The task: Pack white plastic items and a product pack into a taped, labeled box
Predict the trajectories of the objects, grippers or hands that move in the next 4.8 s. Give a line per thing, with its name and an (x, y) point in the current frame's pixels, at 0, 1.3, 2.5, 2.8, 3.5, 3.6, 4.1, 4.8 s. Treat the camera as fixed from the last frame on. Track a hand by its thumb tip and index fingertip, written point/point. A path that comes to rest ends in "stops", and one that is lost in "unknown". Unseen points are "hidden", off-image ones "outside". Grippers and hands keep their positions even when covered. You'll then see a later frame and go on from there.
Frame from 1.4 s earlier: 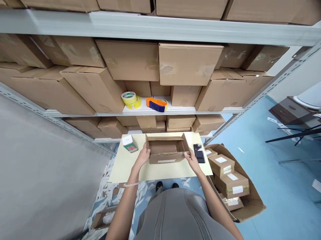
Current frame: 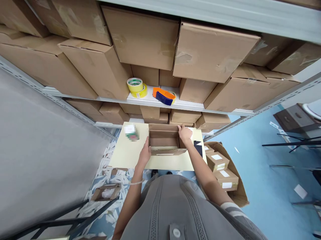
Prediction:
left hand: (150, 146)/(148, 137) (153, 147)/(155, 146) (150, 146)/(148, 135) (149, 147)/(149, 137) (151, 144)/(150, 143) (151, 143)/(150, 144) (150, 144)/(150, 145) (150, 143)/(145, 139)
right hand: (179, 126)/(182, 128) (180, 137)/(179, 133) (176, 146)/(177, 139) (177, 146)/(178, 139) stops

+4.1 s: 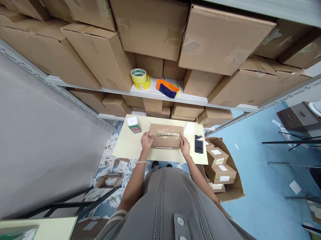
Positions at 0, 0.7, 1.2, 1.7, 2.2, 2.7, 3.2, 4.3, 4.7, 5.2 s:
orange and blue tape dispenser: (168, 89) (168, 89) (168, 89) (168, 89) (168, 89) (166, 89) (176, 105) (176, 131) (182, 132) (181, 133)
left hand: (153, 136)/(152, 137) (152, 136)/(147, 132) (168, 143)/(167, 132) (168, 146)/(166, 133) (166, 144)/(163, 132) (166, 143)/(163, 132) (165, 143)/(163, 132) (170, 129)/(169, 131) (145, 129)/(144, 129) (146, 131)/(146, 132)
right hand: (181, 139)/(181, 133) (181, 140)/(181, 133) (182, 139)/(182, 133) (174, 141)/(175, 134) (173, 140)/(172, 134) (167, 93)/(168, 87) (180, 106)/(178, 110) (182, 124)/(186, 132) (187, 125)/(188, 133) (186, 126)/(187, 133)

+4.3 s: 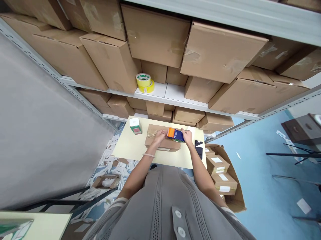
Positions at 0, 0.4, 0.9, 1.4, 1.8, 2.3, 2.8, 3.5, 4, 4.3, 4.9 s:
orange and blue tape dispenser: (176, 135) (181, 135) (181, 136) (181, 137) (180, 137) (191, 136) (188, 137) (187, 122) (186, 108) (170, 91) (171, 91)
left hand: (169, 132)/(169, 133) (146, 131)/(145, 131) (147, 132)/(146, 133) (146, 135)/(145, 137) (163, 137)/(163, 129) stops
right hand: (182, 128)/(185, 136) (187, 129)/(187, 137) (186, 130)/(186, 137) (186, 130)/(186, 137) (186, 130)/(186, 137) (195, 128)/(197, 135) (190, 129)/(193, 133) unknown

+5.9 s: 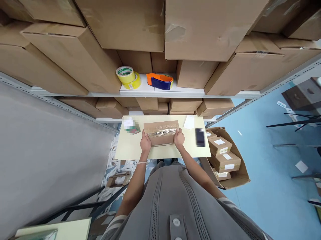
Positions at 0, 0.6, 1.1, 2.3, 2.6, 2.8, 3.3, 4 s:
brown cardboard box with white label: (161, 133) (162, 133) (169, 131) (163, 135) (163, 133) (163, 133) (163, 133) (163, 136)
left hand: (146, 134)/(143, 130) (146, 134)/(144, 130) (136, 132)/(145, 130) (143, 137)/(146, 140) (144, 140)/(145, 139) (148, 139)/(147, 132) (151, 139)/(151, 129) (147, 151)/(151, 147)
right hand: (178, 130)/(178, 130) (177, 130)/(177, 131) (199, 131)/(191, 134) (182, 134)/(180, 137) (183, 135)/(182, 136) (179, 137)/(180, 128) (176, 141)/(174, 128) (170, 149)/(169, 141)

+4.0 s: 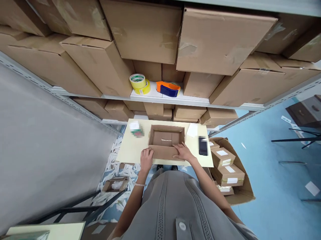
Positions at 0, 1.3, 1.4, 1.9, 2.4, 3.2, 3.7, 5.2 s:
brown cardboard box with white label: (167, 141) (166, 140) (167, 141) (165, 143) (165, 140) (167, 143) (167, 142) (161, 147)
left hand: (150, 155)/(155, 151) (158, 150)/(161, 150) (157, 151)/(161, 151) (158, 154)/(161, 154) (159, 153)/(161, 153) (164, 145)/(161, 145) (163, 145)/(163, 145) (155, 154)/(151, 143)
right hand: (173, 155)/(172, 147) (172, 139)/(172, 137) (172, 133)/(173, 132) (174, 129)/(172, 132) (176, 122)/(175, 121) (178, 131)/(173, 125) (178, 131)/(176, 122) (182, 147)/(185, 136)

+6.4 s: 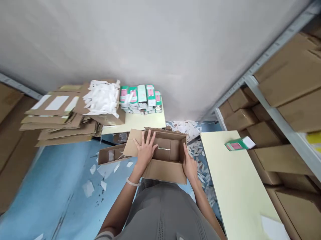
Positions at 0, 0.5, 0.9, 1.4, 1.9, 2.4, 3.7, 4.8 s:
brown cardboard box with white label: (160, 153) (142, 132) (143, 124) (140, 121) (143, 120) (141, 119) (146, 121) (145, 122)
white plastic item: (128, 99) (128, 99) (128, 99) (128, 99) (128, 99) (128, 99) (120, 94) (145, 124)
right hand: (187, 160)/(185, 144) (162, 134)/(161, 122) (162, 131)/(164, 120) (146, 115)/(147, 105) (153, 115)/(158, 108) stops

